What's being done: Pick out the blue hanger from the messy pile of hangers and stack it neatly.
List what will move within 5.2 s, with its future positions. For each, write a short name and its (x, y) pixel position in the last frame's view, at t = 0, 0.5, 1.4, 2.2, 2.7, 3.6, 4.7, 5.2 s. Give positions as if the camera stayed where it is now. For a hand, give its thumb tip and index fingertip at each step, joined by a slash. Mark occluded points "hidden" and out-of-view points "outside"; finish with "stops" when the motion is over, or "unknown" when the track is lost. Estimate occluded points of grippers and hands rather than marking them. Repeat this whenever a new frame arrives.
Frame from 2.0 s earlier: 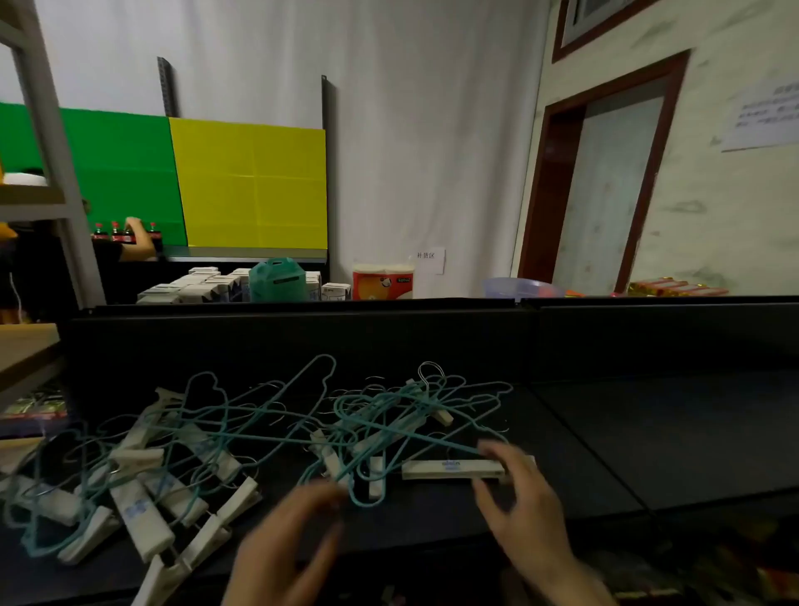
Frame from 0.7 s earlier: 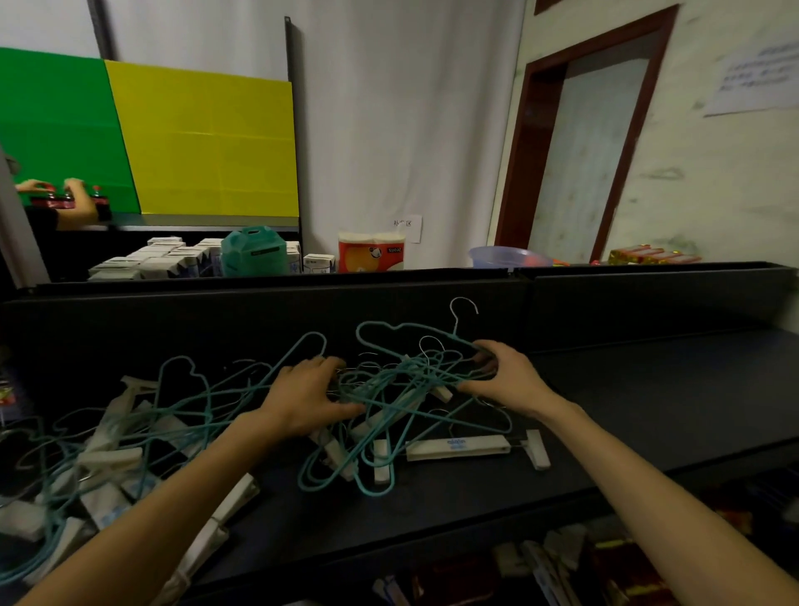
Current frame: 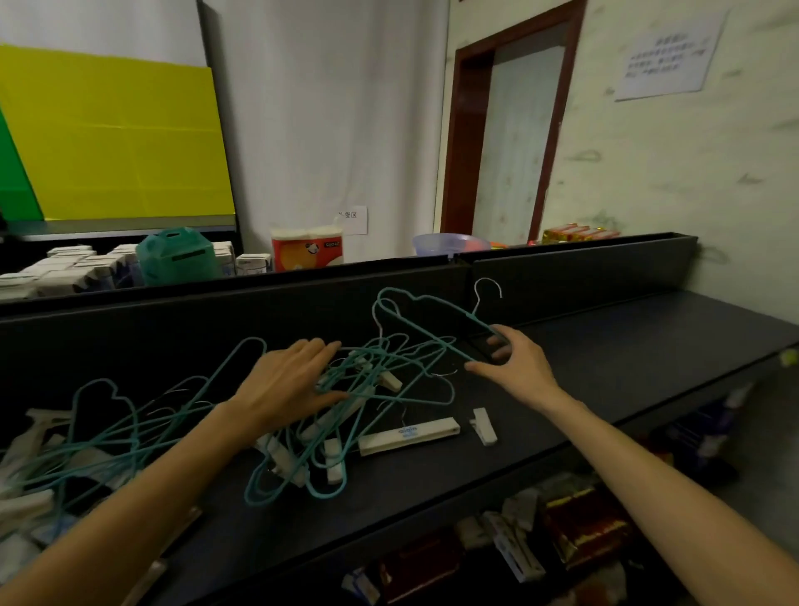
blue hanger with metal hook: (443, 325) (428, 350) (459, 313) (646, 324) (719, 333) (639, 316) (618, 329) (615, 329)
blue hanger with metal hook: (368, 381) (375, 381) (403, 364) (563, 348) (639, 342) (629, 332) (610, 334) (612, 332)
left hand: (347, 391)/(333, 336) (398, 391)/(370, 356) (429, 376)/(401, 343) (626, 353)/(595, 329) (714, 334)/(674, 325) (722, 310)/(678, 295) (688, 317)/(666, 306) (701, 314)/(670, 298)
right hand: (467, 367)/(489, 328) (473, 384)/(472, 367) (507, 346)/(510, 321) (713, 352)/(718, 325) (798, 347)/(794, 323) (734, 308)/(715, 288) (723, 311)/(699, 296) (717, 306)/(699, 288)

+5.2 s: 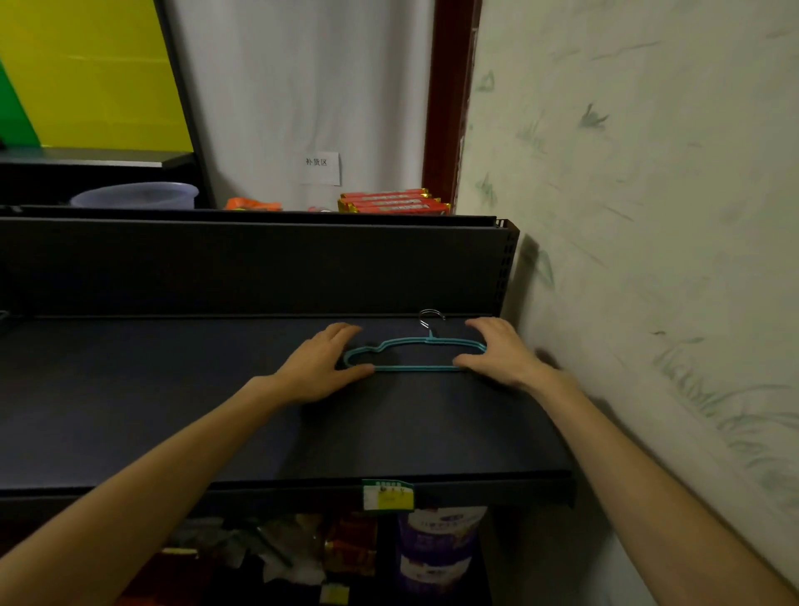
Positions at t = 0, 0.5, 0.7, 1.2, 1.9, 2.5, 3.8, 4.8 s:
blue hanger with metal hook: (418, 354) (465, 347) (465, 347) hidden hidden hidden hidden hidden
blue hanger with metal hook: (418, 356) (464, 350) (464, 350) hidden hidden hidden hidden hidden
left hand: (368, 366)/(358, 327) (31, 377)/(22, 346) outside outside outside outside outside outside
right hand: (453, 359)/(468, 320) (198, 348)/(230, 306) outside/(48, 308) outside outside outside outside outside

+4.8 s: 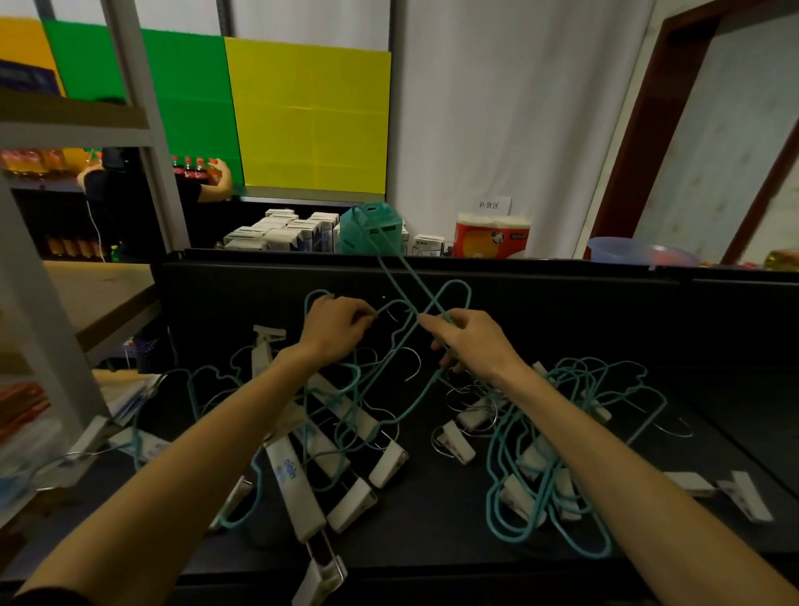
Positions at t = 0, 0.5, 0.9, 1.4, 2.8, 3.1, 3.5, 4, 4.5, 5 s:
blue hanger with metal hook: (415, 290) (439, 312) (448, 320) (439, 337) (428, 345) (450, 343) (523, 319) (594, 323) (609, 337) (591, 345)
blue hanger with metal hook: hidden hidden hidden hidden hidden hidden hidden (531, 455) (528, 415) (525, 385)
blue hanger with metal hook: hidden hidden hidden hidden hidden hidden hidden (517, 459) (514, 425) (510, 405)
left hand: (367, 315)/(375, 316) (373, 338)/(382, 334) (367, 331)/(380, 321) (379, 333)/(382, 332) (386, 352)/(382, 351) (391, 334)/(391, 352) (410, 328)/(405, 334) (578, 415)/(544, 373) (583, 387)/(547, 353) (560, 352)/(533, 315)
right hand: (420, 315)/(427, 331) (430, 307)/(434, 341) (439, 286)/(414, 346) (420, 303)/(407, 372) (411, 322)/(406, 351) (451, 313)/(422, 354) (531, 296)/(486, 327) (602, 361)/(610, 351) (634, 383)/(641, 369) (616, 388)/(615, 378)

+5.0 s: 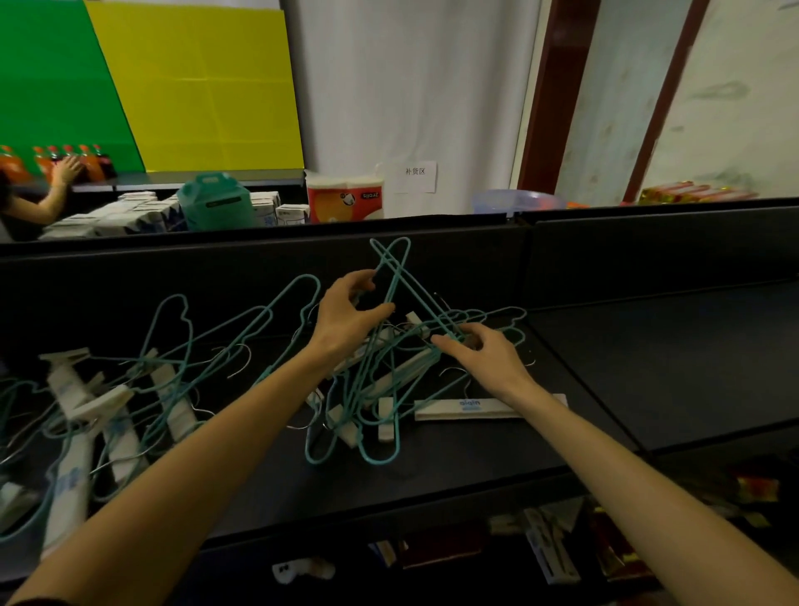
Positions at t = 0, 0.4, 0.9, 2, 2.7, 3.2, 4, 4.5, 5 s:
blue hanger with metal hook: (421, 296) (426, 281) (451, 307) (497, 295) (414, 239) (432, 225) (751, 229) outside outside
blue hanger with metal hook: (365, 344) (349, 324) (346, 302) (468, 283) (396, 261) (435, 268) (689, 228) outside outside
blue hanger with metal hook: (350, 365) (340, 347) (332, 324) (449, 291) (384, 275) (419, 286) (658, 276) (768, 297) outside
left hand: (392, 307)/(371, 273) (377, 292)/(346, 239) (338, 225)/(325, 197) (463, 217)/(446, 240) (372, 281)/(342, 257) (359, 327)/(330, 283) (647, 303)/(624, 280) (751, 282)/(761, 277) outside
right hand: (437, 334)/(453, 324) (436, 337)/(448, 329) (452, 348)/(447, 354) (485, 343)/(488, 325) (431, 282)/(440, 274) (457, 281)/(453, 275) (697, 275)/(694, 259) outside outside

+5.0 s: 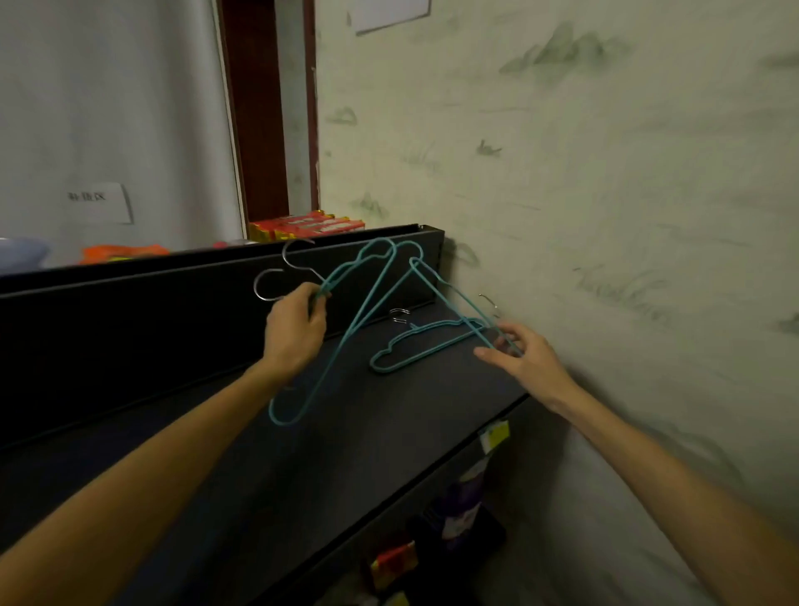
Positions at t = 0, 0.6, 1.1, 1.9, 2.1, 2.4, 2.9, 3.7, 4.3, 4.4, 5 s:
blue hanger with metal hook: (459, 306) (431, 318) (482, 243) (452, 309) (456, 308) (459, 310) (441, 317) (429, 337) stops
blue hanger with metal hook: (362, 306) (351, 300) (343, 304) (386, 309) (391, 313) (388, 315) (387, 323) (388, 328) (398, 314) (417, 313) (427, 326)
blue hanger with metal hook: (332, 327) (337, 320) (334, 328) (371, 328) (376, 315) (379, 336) (381, 347) (380, 348) (386, 328) (401, 322) (368, 333)
left hand: (321, 296)/(327, 296) (331, 291)/(333, 297) (338, 291)/(337, 307) (403, 326)/(383, 317) (408, 329)/(390, 318) (394, 331)/(384, 319) (394, 332)/(390, 323) (387, 314)/(388, 326) (401, 294)/(403, 306) (417, 292)/(418, 306) (372, 290)/(373, 307)
right hand: (474, 351)/(489, 331) (462, 337)/(443, 302) (461, 249)/(444, 253) (448, 293)/(425, 295) (452, 298)/(431, 296) (456, 296)/(436, 303) (468, 299)/(469, 294) (466, 335)/(457, 314) (450, 296)/(440, 274) (446, 298)/(434, 285) (452, 308)/(444, 312)

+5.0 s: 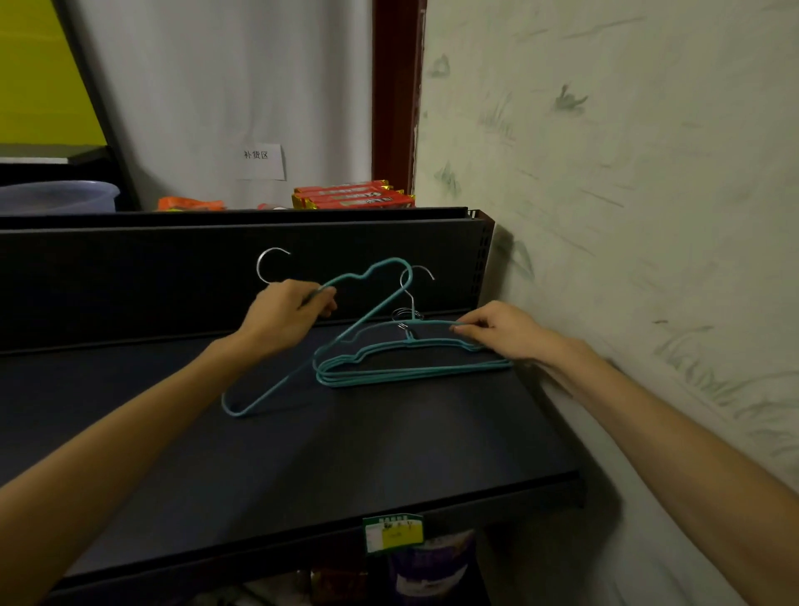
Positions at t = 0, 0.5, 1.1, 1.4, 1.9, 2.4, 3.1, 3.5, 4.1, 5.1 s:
blue hanger with metal hook: (312, 335) (316, 355) (340, 367) (345, 361) (341, 371) (342, 372) (387, 333) (418, 346) (416, 354) (415, 354)
left hand: (328, 285)/(333, 305) (348, 319)/(347, 344) (367, 358)/(359, 351) (368, 355)/(361, 343) (359, 361)/(352, 357) (358, 359)/(353, 354) (406, 314)/(406, 305) (380, 337)/(374, 316) (363, 346)/(357, 347) (362, 350)/(355, 353)
right hand: (455, 328)/(449, 330) (456, 337)/(451, 338) (454, 340)/(452, 334) (460, 344)/(457, 333) (466, 346)/(467, 342) (472, 348)/(470, 344) (450, 312)/(441, 306) (483, 335)/(476, 332) (476, 350)/(472, 342) (464, 344)/(469, 341)

